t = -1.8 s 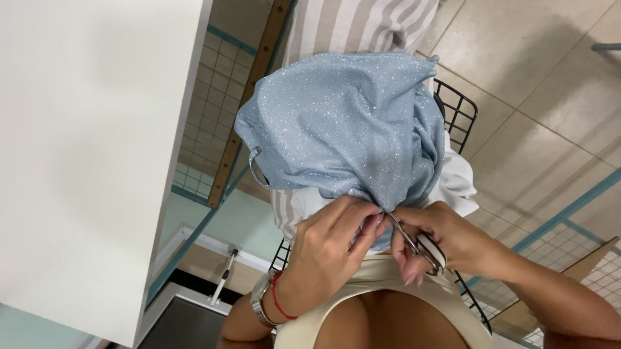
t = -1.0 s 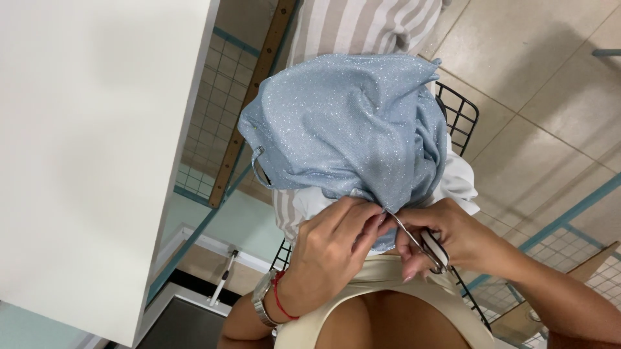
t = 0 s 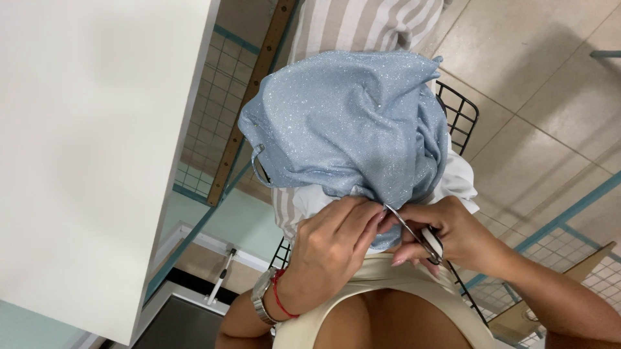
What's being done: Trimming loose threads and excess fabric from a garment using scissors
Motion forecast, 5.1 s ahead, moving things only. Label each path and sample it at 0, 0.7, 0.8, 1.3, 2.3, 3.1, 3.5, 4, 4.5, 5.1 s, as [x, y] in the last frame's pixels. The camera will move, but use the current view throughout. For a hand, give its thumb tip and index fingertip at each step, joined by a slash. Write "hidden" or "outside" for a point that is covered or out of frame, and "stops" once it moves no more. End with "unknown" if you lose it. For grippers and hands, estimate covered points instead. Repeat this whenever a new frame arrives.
metal scissors: [417, 238] [421, 224] [423, 226] [428, 215] [423, 245] [425, 244] [425, 238] [424, 227] [429, 233] [421, 247]
right hand: [397, 263]/[382, 234] [400, 196]/[393, 191] [402, 196]/[398, 189] [410, 199]/[400, 188] [403, 273]/[387, 237] [403, 271]/[389, 239] [397, 260]/[389, 233] [408, 202]/[399, 195] [412, 209]/[403, 198] [403, 280]/[389, 235]

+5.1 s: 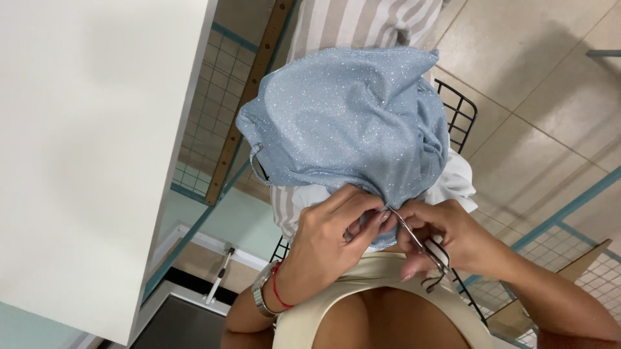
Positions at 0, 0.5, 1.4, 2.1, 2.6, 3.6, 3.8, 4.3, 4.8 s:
metal scissors: [421, 245] [420, 243] [420, 232] [425, 230] [421, 247] [419, 242] stops
right hand: [403, 278]/[389, 234] [402, 273]/[390, 229] [410, 213]/[395, 199] [407, 215]/[397, 202] [402, 280]/[389, 241] [394, 265]/[383, 233] [393, 261]/[384, 232] [395, 269]/[383, 237] [392, 264]/[384, 234]

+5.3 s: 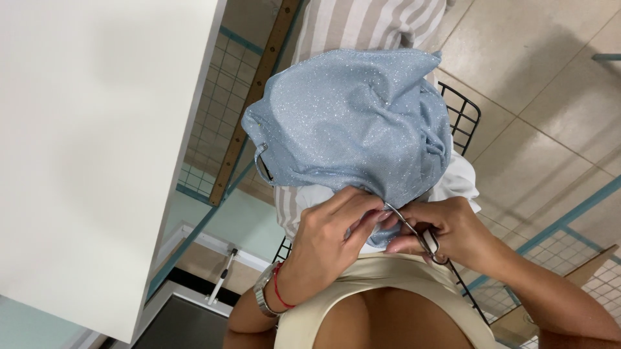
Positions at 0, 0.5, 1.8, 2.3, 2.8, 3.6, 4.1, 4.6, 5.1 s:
light blue glittery garment with white lining: [358, 134] [359, 135] [388, 141] [397, 142] [394, 141] [400, 134] [404, 136] [400, 137] [393, 134]
metal scissors: [418, 237] [418, 237] [475, 182] [446, 210] [442, 256] [443, 211] [455, 223] [430, 207] [437, 210]
left hand: [378, 213]/[383, 209] [379, 214]/[382, 211] [359, 196]/[364, 183] [401, 211]/[404, 206] [412, 188]/[414, 181] [426, 180]/[424, 175] [398, 159]/[399, 160] [403, 176]/[406, 177] [412, 195]/[413, 190]
right hand: [392, 257]/[387, 229] [392, 257]/[390, 233] [452, 158]/[449, 158] [419, 200]/[424, 192] [427, 252]/[416, 247] [435, 178]/[431, 183] [429, 199]/[431, 194] [399, 194]/[406, 189] [407, 198]/[409, 198]

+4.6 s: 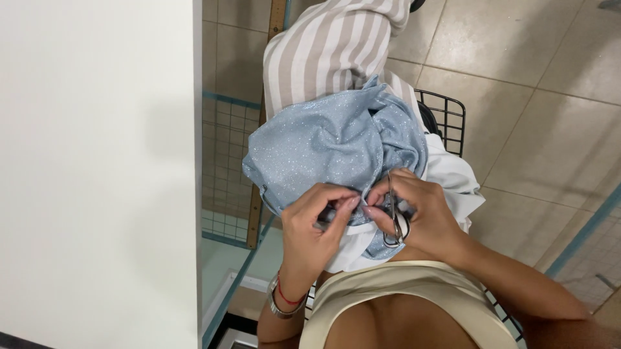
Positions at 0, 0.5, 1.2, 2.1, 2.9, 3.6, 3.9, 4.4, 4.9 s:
light blue glittery garment with white lining: [347, 162] [346, 160] [346, 161] [345, 160] [345, 160] [351, 153] [352, 150] [355, 147] [358, 147]
metal scissors: [395, 215] [409, 216] [406, 214] [410, 218] [410, 218] [410, 247] stops
left hand: [355, 196]/[357, 196] [368, 209]/[368, 205] [368, 211]/[371, 208] [370, 199]/[375, 194] [379, 203]/[377, 192] [380, 199]/[384, 195] [381, 200]/[385, 195] [389, 205]/[392, 193] [390, 202]/[392, 194]
right hand: [364, 210]/[370, 204] [378, 211]/[383, 210] [377, 208]/[384, 208] [387, 210]/[390, 208] [393, 203]/[393, 201] [386, 256]/[391, 237] [382, 254]/[392, 241] [379, 257]/[393, 250] [379, 258]/[397, 252]

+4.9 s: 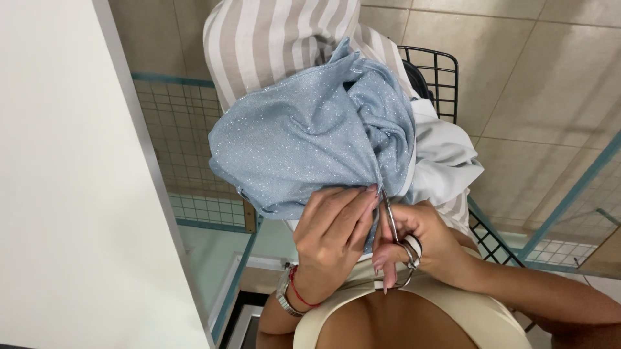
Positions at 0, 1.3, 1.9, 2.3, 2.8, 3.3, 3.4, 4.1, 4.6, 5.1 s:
metal scissors: [397, 241] [398, 236] [399, 235] [397, 233] [397, 231] [409, 200] [402, 199] [405, 199] [398, 234] [397, 234]
left hand: [372, 201]/[374, 192] [371, 203]/[376, 192] [373, 203]/[376, 191] [373, 203]/[376, 190] [370, 205]/[375, 193] [366, 196]/[368, 191] [365, 195]/[367, 190] [367, 189]/[369, 180] [367, 190]/[370, 177] [372, 192]/[374, 180]
right hand: [367, 260]/[388, 250] [371, 251]/[394, 247] [373, 246]/[388, 248] [369, 246]/[391, 245] [371, 244]/[394, 243] [377, 196]/[388, 187] [375, 192]/[385, 187] [376, 196]/[382, 192] [369, 246]/[379, 248] [366, 247]/[377, 246]

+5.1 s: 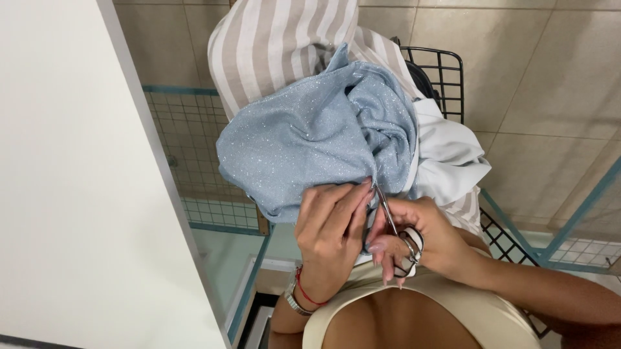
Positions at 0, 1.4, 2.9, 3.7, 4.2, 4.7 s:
light blue glittery garment with white lining: [333, 142] [336, 144] [336, 144] [329, 152] [328, 155] [325, 158]
metal scissors: [397, 235] [397, 232] [411, 207] [399, 200] [408, 193] [410, 183]
left hand: [369, 195]/[370, 183] [370, 200]/[375, 187] [362, 194]/[365, 184] [353, 189]/[354, 178] [337, 199]/[340, 187] [352, 222]/[336, 218]
right hand: [366, 248]/[378, 246] [366, 246]/[383, 247] [376, 206]/[387, 191] [375, 201]/[379, 194] [382, 191]/[384, 182] [375, 182]/[387, 179]

